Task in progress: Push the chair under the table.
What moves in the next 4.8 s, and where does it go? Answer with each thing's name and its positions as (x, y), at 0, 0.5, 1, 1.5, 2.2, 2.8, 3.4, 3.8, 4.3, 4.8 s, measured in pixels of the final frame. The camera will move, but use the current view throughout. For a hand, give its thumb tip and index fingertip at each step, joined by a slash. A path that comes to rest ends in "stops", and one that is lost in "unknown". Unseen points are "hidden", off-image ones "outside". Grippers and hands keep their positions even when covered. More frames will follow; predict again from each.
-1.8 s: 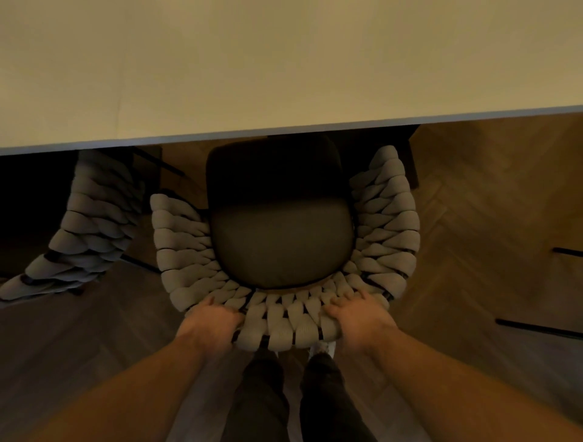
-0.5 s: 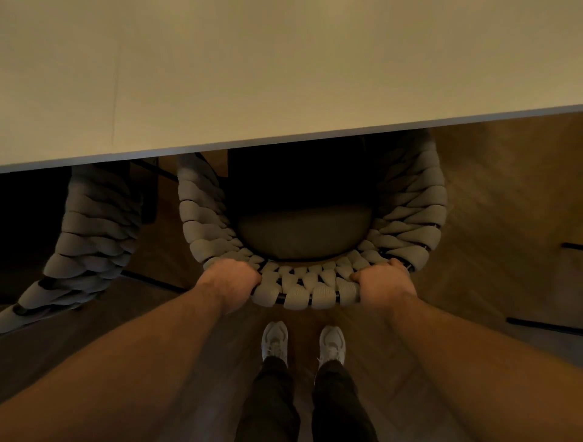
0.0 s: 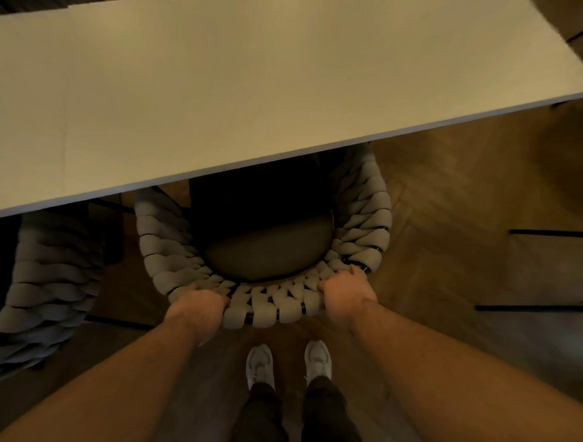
woven chair with dark gray seat: (264, 242) (275, 221) stops
left hand: (220, 309)/(231, 298) (251, 314)/(257, 306) (349, 321)/(354, 301) (542, 389)/(554, 356) outside outside outside outside outside outside
right hand: (331, 298)/(324, 289) (363, 314)/(355, 305) (491, 405)/(481, 392) outside outside outside outside outside outside outside

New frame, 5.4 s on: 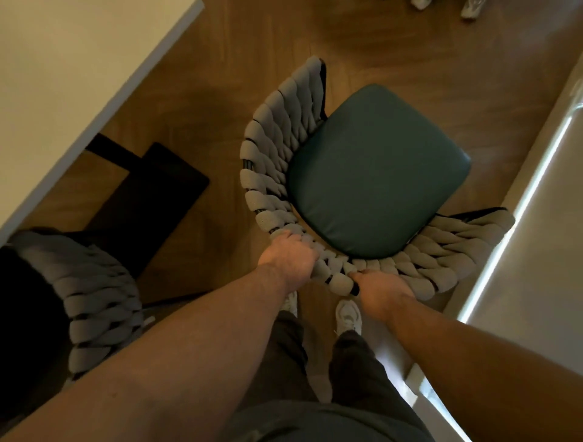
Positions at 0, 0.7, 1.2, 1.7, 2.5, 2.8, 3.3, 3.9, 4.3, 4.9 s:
woven chair with green seat: (364, 182) (314, 222) (297, 223) (253, 230) (236, 234) (232, 222) (230, 220) (219, 213) (204, 206) (199, 207)
left hand: (313, 272)/(315, 256) (318, 350)/(311, 333) (251, 342)/(245, 334) (253, 353)/(239, 354) (249, 352)/(248, 345) (258, 328)/(257, 318) (188, 326)/(127, 337) (132, 304)/(115, 302) (87, 293)/(63, 291) (202, 306)/(187, 275)
right hand: (363, 293)/(350, 273) (375, 331)/(345, 317) (373, 310)/(343, 305) (338, 266)/(317, 266) (327, 231)/(313, 234) (328, 203)/(318, 206) (283, 320)/(248, 296) (240, 309)/(212, 298) (199, 306)/(176, 295) (231, 296)/(213, 261)

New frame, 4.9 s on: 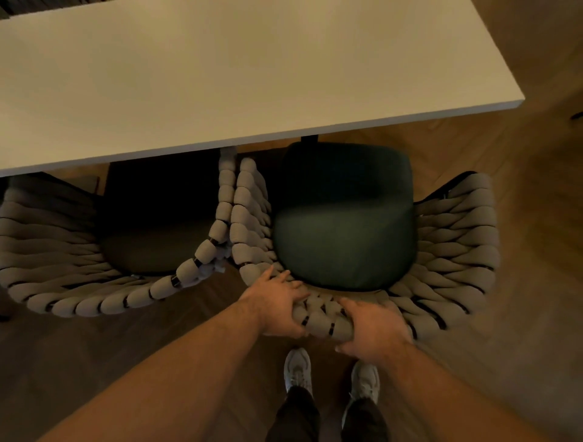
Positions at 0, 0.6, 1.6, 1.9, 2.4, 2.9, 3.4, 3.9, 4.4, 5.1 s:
woven chair with green seat: (355, 237) (344, 228) (336, 204) (337, 196) (329, 177) (329, 177) (329, 177) (329, 177) hidden hidden
left hand: (309, 328)/(310, 285) (310, 311)/(297, 291) (313, 274)/(304, 255) (315, 283)/(307, 259) (388, 243)/(380, 222) (566, 149)/(544, 137) outside/(562, 48) outside outside outside
right hand: (335, 343)/(339, 295) (397, 306)/(388, 303) (389, 269)/(382, 259) (411, 289)/(396, 254) (516, 268)/(505, 244) outside outside outside outside outside

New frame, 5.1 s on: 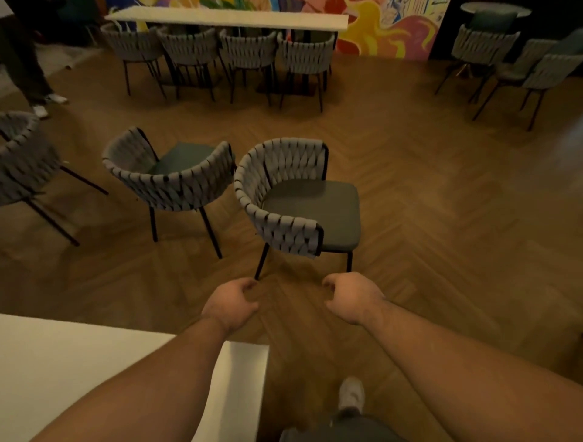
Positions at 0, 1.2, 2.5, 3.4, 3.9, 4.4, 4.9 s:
woven chair with gray seat: (299, 202) (299, 202) (295, 206) (292, 212) (275, 246) (265, 277) (270, 281)
left hand: (256, 304)/(254, 282) (250, 166)/(254, 157) (237, 165)/(252, 168) (239, 174)/(245, 183) (223, 191)/(225, 200) (236, 202)/(236, 209) (255, 194)/(256, 205)
right hand: (328, 298)/(322, 281) (294, 179)/(297, 174) (234, 191)/(247, 191) (234, 207)/(235, 212) (196, 227)/(197, 232) (190, 227)/(191, 231) (199, 219)/(202, 229)

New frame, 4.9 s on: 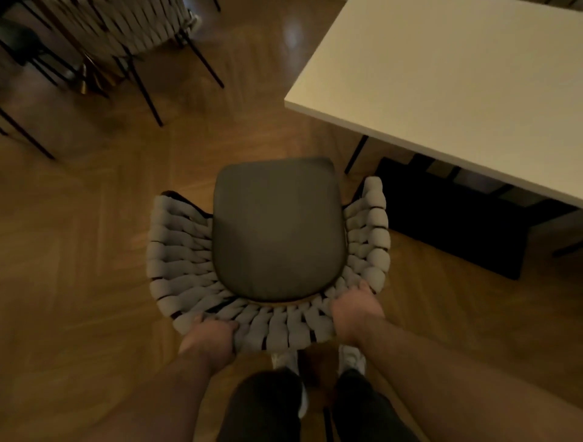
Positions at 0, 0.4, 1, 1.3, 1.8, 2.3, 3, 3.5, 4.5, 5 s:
woven chair with gray seat: (273, 251) (263, 250) (315, 299) (355, 298) (386, 287) (385, 280) (387, 263) (395, 252) (409, 248) (416, 230)
left hand: (232, 346)/(242, 327) (206, 336)/(218, 319) (220, 344)/(231, 347) (261, 335)/(270, 340) (281, 322)/(297, 317) (349, 398)/(369, 364) (371, 367)/(390, 349) (386, 351)/(395, 338) (331, 292)/(338, 293) (337, 250)/(339, 250)
right hand: (346, 319)/(343, 306) (330, 326)/(328, 320) (351, 424)/(350, 416) (396, 426)/(393, 417) (422, 409)/(414, 391) (487, 368)/(538, 368) (503, 330)/(514, 332) (507, 330)/(528, 331) (441, 340)/(435, 342) (443, 299)/(434, 304)

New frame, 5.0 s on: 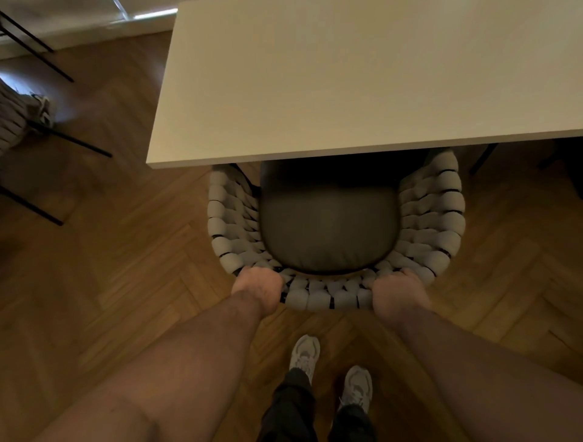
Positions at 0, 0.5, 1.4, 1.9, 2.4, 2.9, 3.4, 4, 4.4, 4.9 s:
left hand: (269, 288)/(273, 285) (284, 306)/(282, 294) (291, 335)/(300, 313) (296, 405)/(319, 373) outside outside outside outside outside outside
right hand: (382, 288)/(378, 296) (389, 293)/(377, 288) (411, 373)/(405, 341) outside outside outside outside outside outside outside

